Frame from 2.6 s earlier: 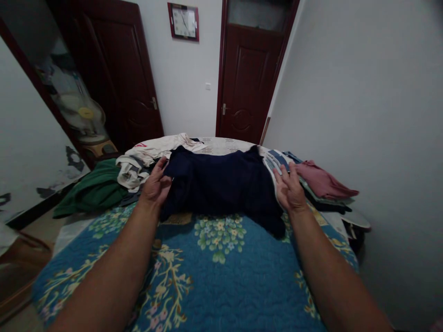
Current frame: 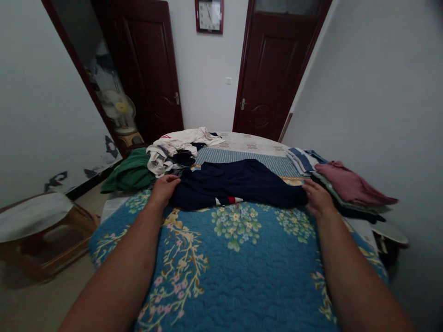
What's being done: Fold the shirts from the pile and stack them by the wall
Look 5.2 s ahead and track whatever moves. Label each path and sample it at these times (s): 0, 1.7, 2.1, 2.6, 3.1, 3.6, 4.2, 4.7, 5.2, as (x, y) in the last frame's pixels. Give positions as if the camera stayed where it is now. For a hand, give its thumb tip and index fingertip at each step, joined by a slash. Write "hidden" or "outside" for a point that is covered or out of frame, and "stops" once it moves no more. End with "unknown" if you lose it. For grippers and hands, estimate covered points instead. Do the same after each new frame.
left hand: (183, 180)/(181, 179) (177, 173)/(173, 172) (179, 177)/(178, 174) (209, 188)/(211, 180) (207, 177)/(210, 179) (192, 171)/(193, 174) (206, 183)/(205, 185) (206, 208)/(203, 207) (195, 179)/(197, 177)
right hand: (300, 186)/(302, 181) (316, 180)/(318, 179) (309, 182)/(314, 179) (296, 184)/(300, 180) (298, 183)/(295, 180) (294, 178)/(295, 171) (300, 179)/(306, 167) (308, 182)/(313, 172) unknown

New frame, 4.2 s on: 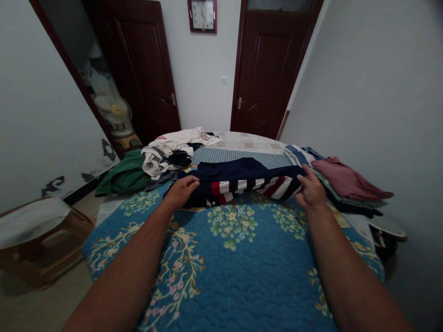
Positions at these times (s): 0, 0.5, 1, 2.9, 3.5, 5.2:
left hand: (200, 183)/(200, 186) (201, 209)/(199, 207) (190, 180)/(192, 177) (172, 170)/(172, 166) (175, 176)/(175, 172) (181, 182)/(182, 183)
right hand: (295, 176)/(301, 165) (304, 179)/(308, 169) unknown

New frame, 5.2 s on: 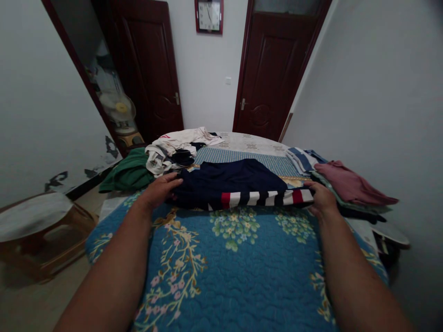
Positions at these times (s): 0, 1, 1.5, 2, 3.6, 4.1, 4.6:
navy T-shirt with striped front: (235, 185) (231, 201) (246, 124) (245, 142) (243, 121) (243, 170) (244, 179)
left hand: (185, 181)/(185, 181) (160, 183)/(160, 189) unknown

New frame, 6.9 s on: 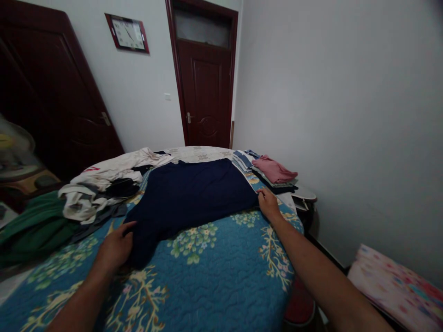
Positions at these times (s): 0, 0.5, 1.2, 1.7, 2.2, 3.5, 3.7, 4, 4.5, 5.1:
right hand: (260, 194)/(255, 192) (262, 201)/(259, 201) (251, 183)/(251, 185) (251, 184)/(252, 185) (253, 185)/(253, 186) (247, 177)/(246, 177) (246, 185)/(246, 180) (254, 196)/(254, 190) (260, 218)/(259, 215) (257, 210)/(253, 209)

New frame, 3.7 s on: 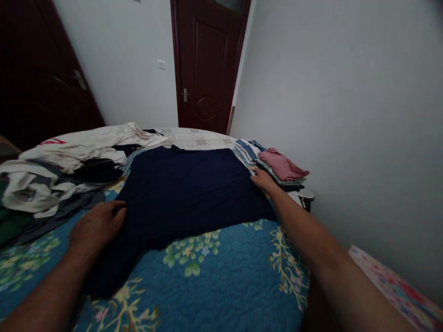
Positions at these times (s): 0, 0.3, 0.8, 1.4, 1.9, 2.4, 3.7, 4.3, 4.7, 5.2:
navy T-shirt with striped front: (190, 192) (188, 191) (191, 196) (190, 198) (193, 198) (193, 202) (202, 196) (193, 197) (194, 196) (193, 193)
left hand: (125, 207)/(124, 205) (126, 207)/(126, 204) (125, 240)/(127, 236) (124, 248)/(127, 236) (121, 247)/(127, 235) (120, 250)/(129, 236) (120, 266)/(136, 239) (119, 255)/(121, 258) (132, 226)/(139, 222) (150, 208)/(147, 197)
right hand: (251, 179)/(251, 174) (260, 193)/(259, 186) (268, 220)/(266, 215) (266, 211)/(261, 209) (152, 255)/(147, 258) (163, 239)/(159, 241) (157, 226)/(159, 236) (152, 250)/(153, 242) (188, 208)/(188, 196) (231, 197)/(240, 187)

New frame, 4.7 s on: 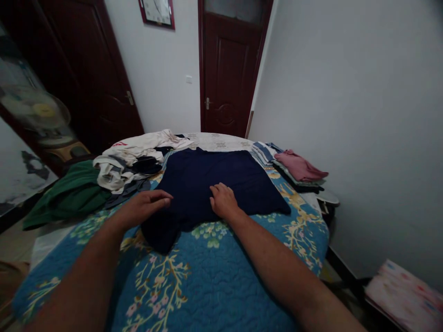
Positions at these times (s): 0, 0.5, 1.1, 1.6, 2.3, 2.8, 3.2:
left hand: (172, 202)/(175, 202) (180, 195)/(178, 186) (181, 195)/(174, 183) (181, 196)/(174, 184) (181, 196)/(175, 185) (214, 196)/(218, 187) (222, 183)/(221, 176)
right hand: (210, 197)/(209, 188) (246, 191)/(255, 184) (244, 191)/(251, 184) (227, 177)/(232, 171) (255, 171)/(257, 167) (243, 184)/(244, 179) (243, 185)/(244, 179)

